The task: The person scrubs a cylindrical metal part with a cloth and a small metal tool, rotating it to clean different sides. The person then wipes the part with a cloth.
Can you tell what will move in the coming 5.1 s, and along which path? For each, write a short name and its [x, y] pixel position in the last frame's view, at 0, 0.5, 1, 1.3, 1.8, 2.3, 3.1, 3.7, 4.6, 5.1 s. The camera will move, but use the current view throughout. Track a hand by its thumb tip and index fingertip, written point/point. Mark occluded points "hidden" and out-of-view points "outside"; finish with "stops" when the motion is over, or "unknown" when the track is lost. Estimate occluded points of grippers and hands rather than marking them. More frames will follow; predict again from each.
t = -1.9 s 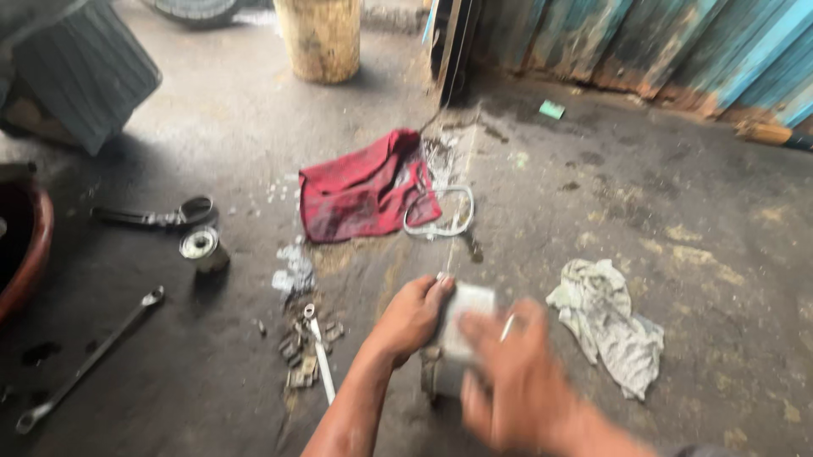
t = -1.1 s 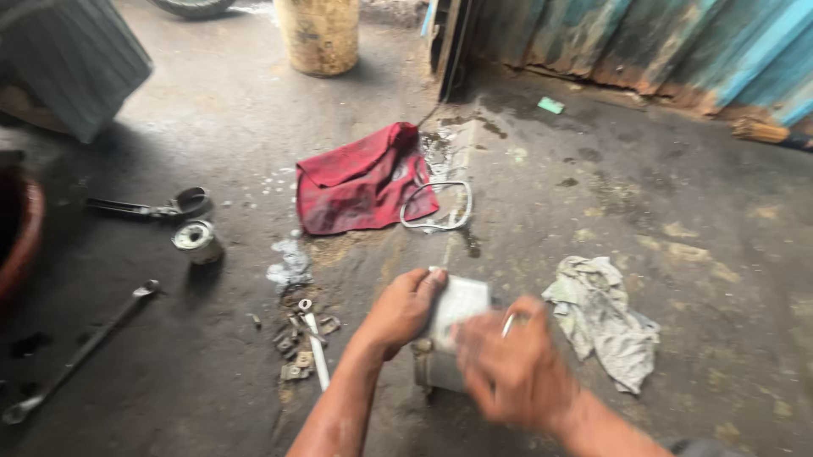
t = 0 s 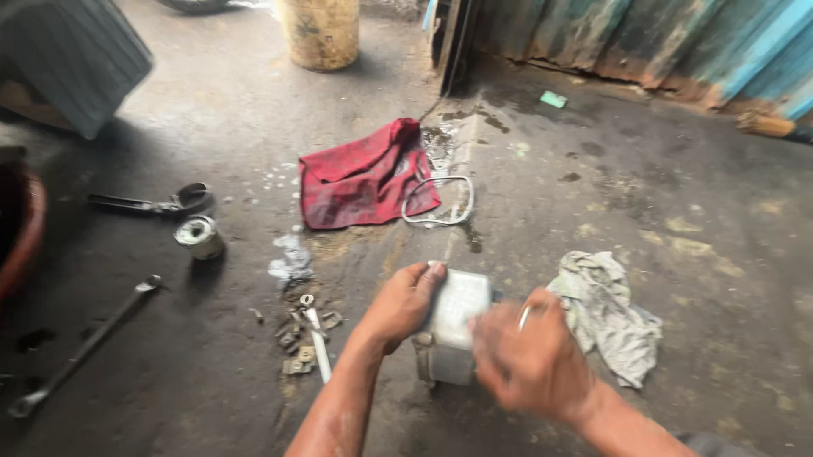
thin white stick (cigarette): [523, 317] [538, 309] [519, 296] [513, 301] [515, 276] [499, 315] [544, 298] [548, 299] [524, 296] [515, 315]
left hand: [443, 267]/[451, 279] [449, 274]/[448, 288] [460, 270]/[463, 281] [457, 268]/[459, 278] [458, 269]/[462, 282] [460, 268]/[466, 280] [463, 274]/[463, 289] [462, 272]/[464, 284] [463, 273]/[460, 286] [463, 266]/[463, 282]
right hand: [482, 355]/[473, 337] [488, 350]/[479, 332] [482, 325]/[472, 314] [472, 335]/[462, 321] [470, 319]/[462, 303] [485, 342]/[470, 297] [502, 356]/[490, 312] [494, 377]/[490, 315] [476, 354]/[477, 296] [476, 376]/[471, 311]

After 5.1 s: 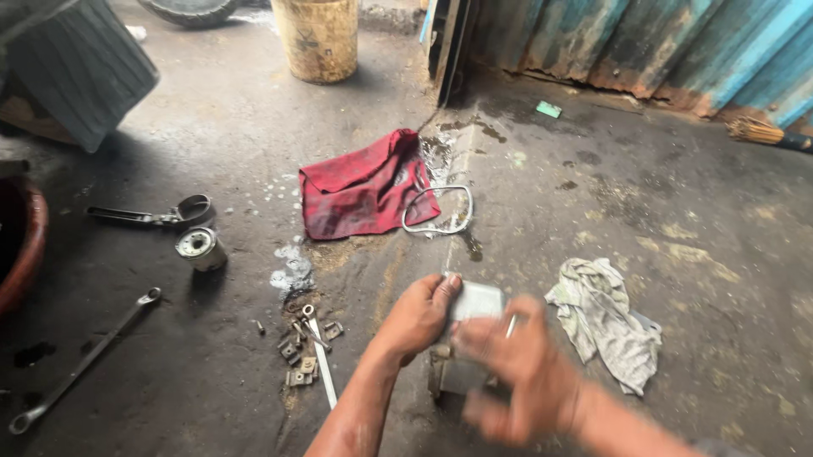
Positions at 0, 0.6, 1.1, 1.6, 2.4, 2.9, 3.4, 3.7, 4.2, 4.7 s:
silver metal engine cover: [465, 335] [468, 338] [467, 342] [471, 347] [475, 347] [476, 339] [480, 341] [480, 336] [482, 338] [477, 324]
dirty white rag: [606, 321] [606, 321] [606, 321] [606, 321] [606, 321] [606, 321] [608, 327] [596, 306] [486, 340] [488, 330]
thin white stick (cigarette): [511, 326] [520, 344] [545, 320] [543, 312] [542, 315] [521, 343] hidden hidden hidden [524, 339]
right hand: [473, 389]/[467, 323] [492, 390]/[485, 319] [503, 406]/[492, 346] [492, 391]/[487, 330] [475, 404]/[484, 322] [473, 414]/[480, 324] [594, 287]/[616, 274] [615, 284]/[620, 285] [479, 274]/[483, 267] [475, 354]/[471, 309]

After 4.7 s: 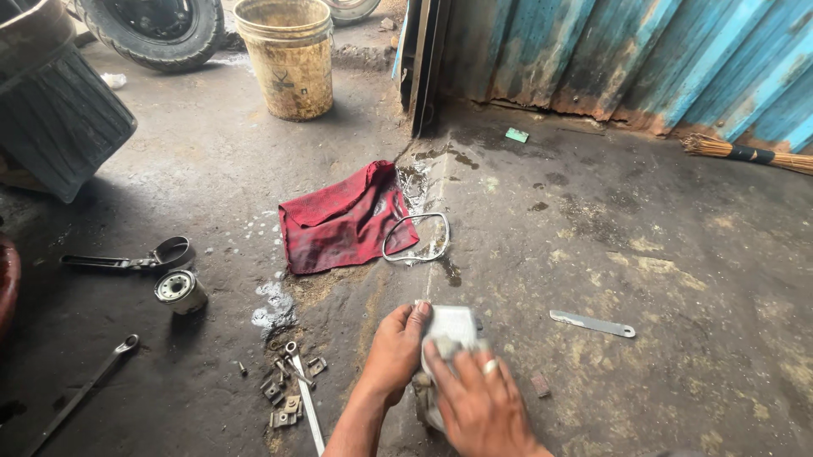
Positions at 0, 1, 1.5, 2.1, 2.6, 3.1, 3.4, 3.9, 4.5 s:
silver metal engine cover: [447, 352] [394, 348] [430, 345] [462, 337] [422, 314] [420, 304] [400, 299] [398, 297] [451, 315]
dirty white rag: [447, 362] [489, 394] [479, 314] [533, 320] [561, 270] [443, 310] [485, 289] [477, 330] [526, 312]
thin white stick (cigarette): [489, 366] hidden hidden hidden hidden [449, 357] hidden hidden hidden
left hand: [425, 304]/[436, 319] [353, 306]/[356, 319] [392, 295]/[413, 300] [384, 292]/[421, 293] [345, 289]/[382, 293] [366, 285]/[389, 315] [324, 290]/[362, 284] [333, 300]/[365, 278] [373, 301]/[424, 285]
right hand: [444, 384]/[436, 340] [512, 353]/[495, 341] [481, 353]/[474, 326] [528, 298]/[506, 276] [555, 292]/[560, 270] [410, 398]/[405, 370] [489, 332]/[487, 322] [530, 304]/[521, 291] [528, 274]/[499, 268]

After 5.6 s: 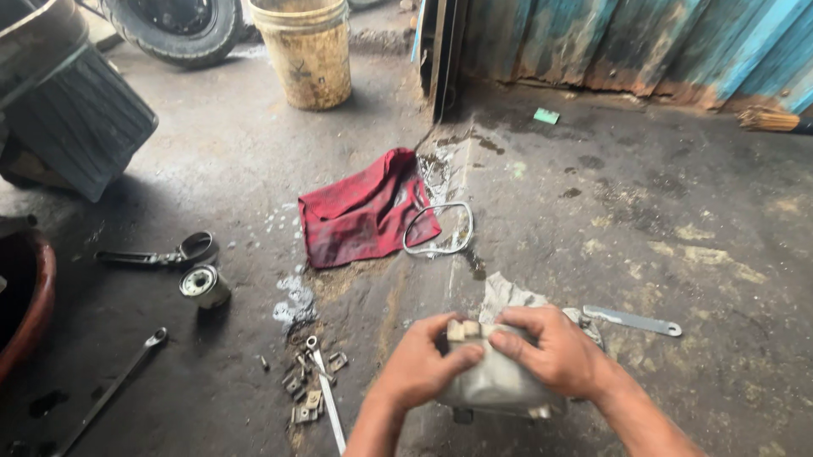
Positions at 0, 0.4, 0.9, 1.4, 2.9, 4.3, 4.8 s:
silver metal engine cover: [493, 372] [451, 309] [464, 333] [468, 331] [473, 336] stops
dirty white rag: [527, 317] [576, 364] stops
thin white stick (cigarette): hidden hidden [571, 356] [531, 331] hidden hidden hidden
left hand: [478, 356]/[473, 329] [430, 300]/[427, 310] [450, 316]/[437, 320] [457, 310]/[442, 323] [465, 325]/[450, 328] [456, 314]/[448, 336] [455, 313]/[455, 326]
right hand: [496, 339]/[496, 342] outside/[550, 449] [544, 345]/[545, 351] [505, 346]/[483, 330] [513, 316]/[497, 303] [495, 312]/[495, 298] [505, 318]/[493, 306]

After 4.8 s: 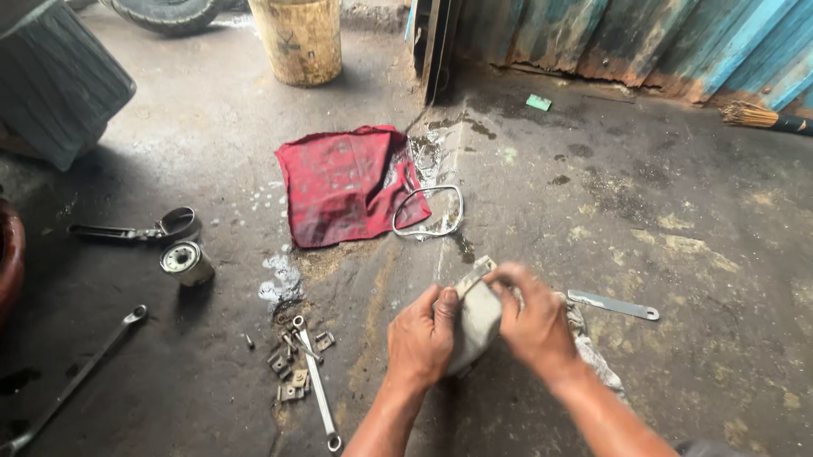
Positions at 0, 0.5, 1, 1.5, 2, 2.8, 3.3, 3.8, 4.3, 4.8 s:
left hand: [451, 291]/[449, 304] [450, 293]/[443, 312] [454, 290]/[448, 306] [445, 291]/[443, 293] [442, 284]/[439, 291] [440, 289]/[442, 291] [439, 289]/[441, 300] [441, 289]/[443, 292] [448, 291]/[441, 308] [451, 291]/[443, 310]
right hand: [499, 297]/[488, 284] [500, 297]/[489, 288] [494, 289]/[483, 282] [498, 292]/[483, 284] [488, 310]/[478, 297] [500, 325]/[494, 312] [493, 308]/[493, 296] [503, 313]/[497, 298] [506, 285]/[501, 275] [503, 279]/[504, 271]

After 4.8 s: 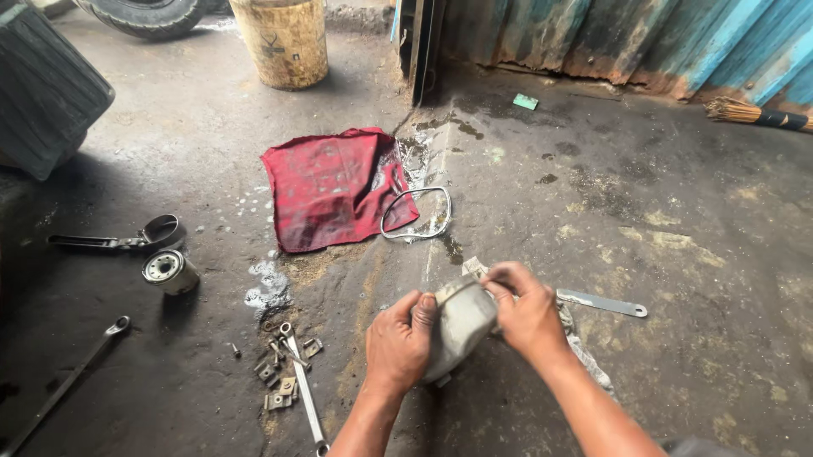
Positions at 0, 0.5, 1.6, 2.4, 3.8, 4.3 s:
right hand: [486, 282]/[487, 274] [480, 293]/[477, 286] [465, 303]/[465, 281] [477, 283]/[473, 272] [488, 291]/[484, 272] [495, 299]/[488, 262]

